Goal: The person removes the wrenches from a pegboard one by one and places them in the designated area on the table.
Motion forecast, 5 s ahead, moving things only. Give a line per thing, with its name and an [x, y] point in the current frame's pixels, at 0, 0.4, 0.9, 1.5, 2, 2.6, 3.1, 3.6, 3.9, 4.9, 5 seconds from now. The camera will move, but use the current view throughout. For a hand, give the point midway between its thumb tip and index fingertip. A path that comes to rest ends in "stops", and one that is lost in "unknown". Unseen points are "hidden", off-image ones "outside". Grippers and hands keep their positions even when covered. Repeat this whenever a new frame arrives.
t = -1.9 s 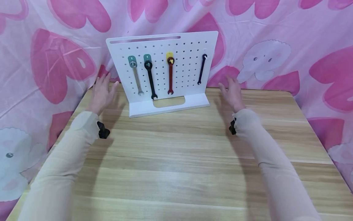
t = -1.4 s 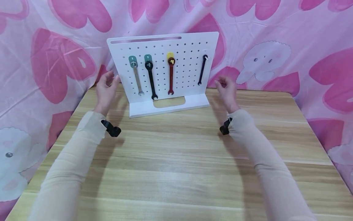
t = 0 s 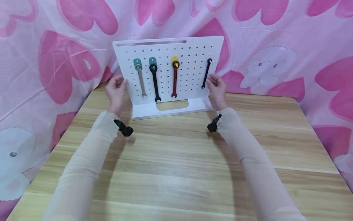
small purple wrench: [206, 74] [206, 74] [206, 74] [205, 73] [205, 73] [206, 74] [206, 75] [207, 76] [207, 76] [209, 80] [209, 80]

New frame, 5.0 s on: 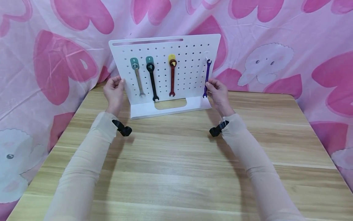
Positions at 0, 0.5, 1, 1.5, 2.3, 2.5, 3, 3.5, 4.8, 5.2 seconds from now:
small purple wrench: [207, 79] [208, 79] [208, 79] [209, 78] [209, 76] [211, 76] [223, 83] [227, 91] [222, 104] [221, 105]
right hand: [208, 81] [209, 82] [210, 81] [210, 81] [211, 78] [212, 78] [224, 85] [228, 93] [224, 104] [223, 105]

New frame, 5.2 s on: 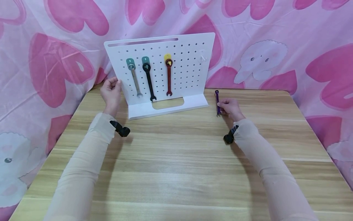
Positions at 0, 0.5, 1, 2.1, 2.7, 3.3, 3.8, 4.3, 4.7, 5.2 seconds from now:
right hand: [220, 103] [219, 104] [219, 104] [218, 106] [218, 106] [218, 106] [218, 106] [218, 106] [220, 104] [209, 90]

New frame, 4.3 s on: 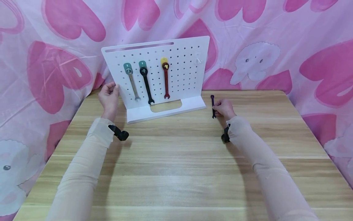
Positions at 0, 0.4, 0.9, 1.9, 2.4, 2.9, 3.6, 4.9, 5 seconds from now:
right hand: [215, 107] [217, 105] [205, 91] [187, 86] [180, 85] [174, 83] [169, 81] [166, 84] [165, 84]

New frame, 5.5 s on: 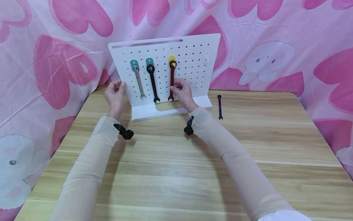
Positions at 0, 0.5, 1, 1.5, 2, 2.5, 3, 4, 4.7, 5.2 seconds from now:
red wrench: [172, 81] [173, 81] [173, 83] [174, 84] [175, 84] [175, 84] [175, 85] [175, 86] stops
right hand: [172, 84] [172, 84] [173, 85] [174, 86] [175, 86] [175, 86] [175, 86] [176, 87] stops

